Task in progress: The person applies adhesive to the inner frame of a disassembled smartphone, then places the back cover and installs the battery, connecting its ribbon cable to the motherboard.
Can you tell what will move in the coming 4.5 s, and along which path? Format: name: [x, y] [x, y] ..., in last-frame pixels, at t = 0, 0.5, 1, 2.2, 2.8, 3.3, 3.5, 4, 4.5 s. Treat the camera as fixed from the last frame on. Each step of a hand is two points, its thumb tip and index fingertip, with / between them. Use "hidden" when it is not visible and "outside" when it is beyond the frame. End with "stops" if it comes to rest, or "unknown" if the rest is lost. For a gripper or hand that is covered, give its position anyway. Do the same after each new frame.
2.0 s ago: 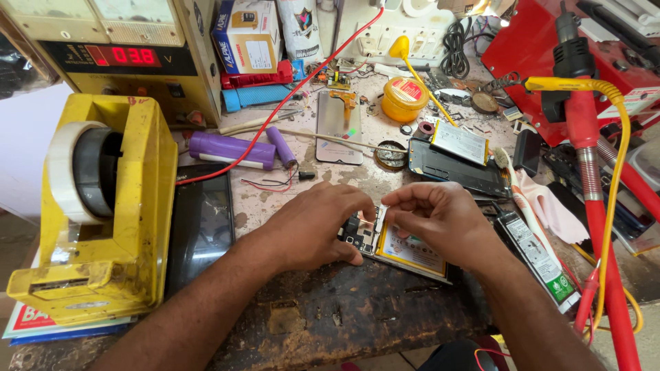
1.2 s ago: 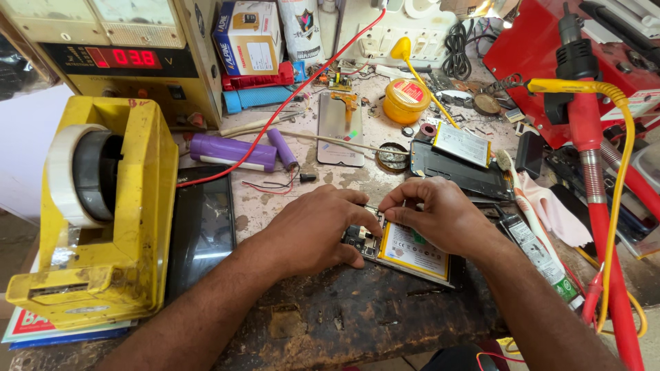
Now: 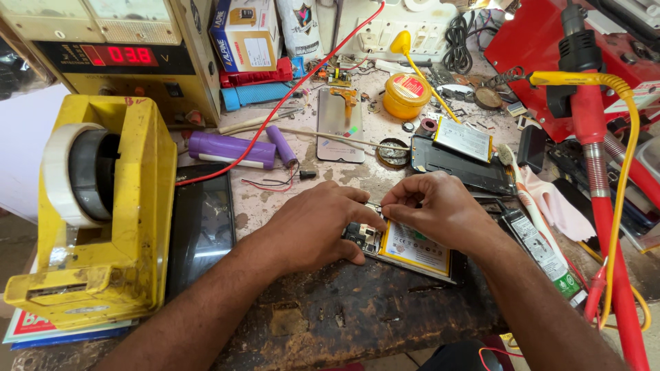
small silver metal bracket: [379, 218] [380, 229] [381, 219] [377, 237] [378, 237] [380, 234] stops
left hand: [359, 268]/[388, 228] [362, 267]/[383, 225] [359, 266]/[382, 232] [359, 266]/[387, 231] [359, 266]/[386, 231] [362, 266]/[386, 230] [362, 265]/[386, 229] [367, 257]/[382, 225] [365, 265]/[383, 229]
right hand: [388, 213]/[389, 211] [388, 214]/[389, 214] [388, 213]/[389, 213] [399, 256]/[387, 246] [392, 263]/[383, 250] [389, 266]/[383, 250] [388, 267]/[382, 249] [394, 264]/[395, 247] [518, 193]/[521, 183]

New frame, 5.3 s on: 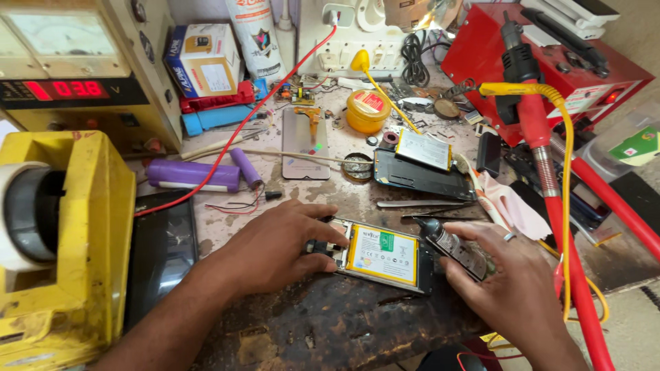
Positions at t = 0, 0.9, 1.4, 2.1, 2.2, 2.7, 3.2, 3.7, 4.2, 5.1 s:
black and green glue tube: [460, 251] [214, 131] [306, 199] [317, 207] [316, 208] [318, 207] [319, 208] [326, 210] [332, 214] [242, 223]
small black glue cap: [419, 220] [269, 198] [387, 172] [376, 175] [376, 175] [373, 177] [375, 181] [354, 203] [348, 212] [306, 197]
left hand: [331, 273]/[349, 241] [228, 123]/[247, 136] [336, 209]/[325, 177] [347, 224]/[341, 187] [350, 221]/[341, 187] [350, 222]/[343, 186] [352, 222]/[344, 187] [350, 232]/[332, 160] [347, 238]/[338, 166] [309, 220]/[288, 186]
right hand: [441, 264]/[452, 229] [273, 206]/[272, 194] [392, 181]/[384, 162] [383, 178]/[370, 165] [380, 179]/[369, 166] [377, 183]/[367, 167] [371, 188]/[371, 171] [357, 213]/[354, 198] [352, 213]/[357, 207] [479, 212]/[490, 199]

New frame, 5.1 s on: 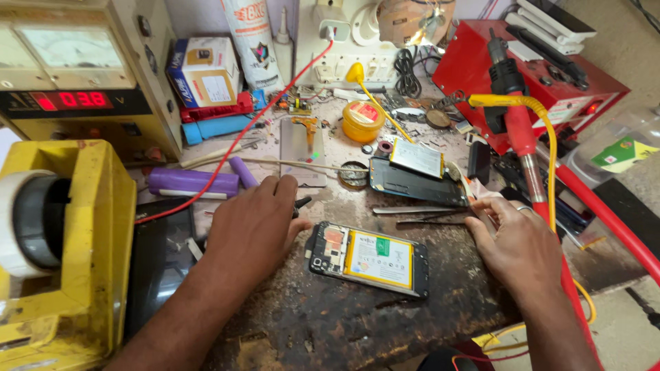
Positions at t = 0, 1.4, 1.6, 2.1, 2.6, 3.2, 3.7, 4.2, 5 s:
green precision screwdriver: hidden hidden hidden [475, 165] [481, 147] [479, 152] [461, 154] [415, 177] [417, 195]
left hand: [306, 224]/[286, 191] [348, 298]/[343, 221] [351, 296]/[343, 217] [349, 287]/[347, 215] [350, 289]/[348, 215] [354, 288]/[340, 239] [368, 238]/[352, 207] [368, 232]/[365, 223] [364, 235]/[359, 226]
right hand: [470, 216]/[480, 204] [470, 193]/[467, 171] [466, 194]/[466, 174] [479, 181]/[483, 169] [468, 163]/[524, 112] [460, 162]/[508, 125] [442, 170]/[500, 124] [399, 194]/[457, 144] [394, 215]/[465, 169]

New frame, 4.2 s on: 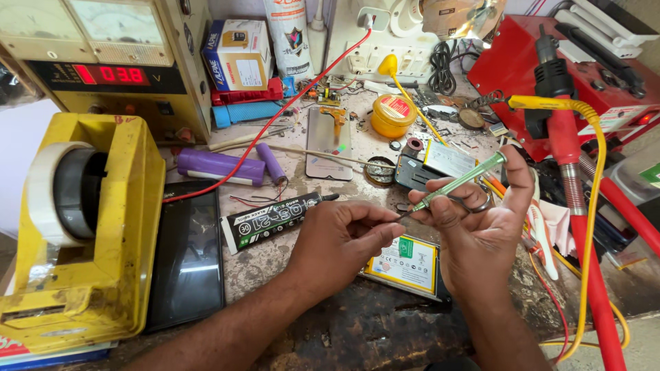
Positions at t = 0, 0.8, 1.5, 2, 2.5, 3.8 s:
green precision screwdriver: [457, 182] [459, 202] [455, 204] [456, 192] [407, 188] [394, 195]
left hand: [401, 234]/[397, 225] [395, 238]/[390, 228] [395, 236]/[387, 230] [408, 252]/[388, 192] [355, 250]/[375, 244] [355, 255]/[371, 240]
right hand: [439, 199]/[506, 151] [431, 220]/[516, 178] [428, 223]/[509, 184] [427, 212]/[502, 169] [396, 207]/[432, 156] [386, 198]/[409, 164]

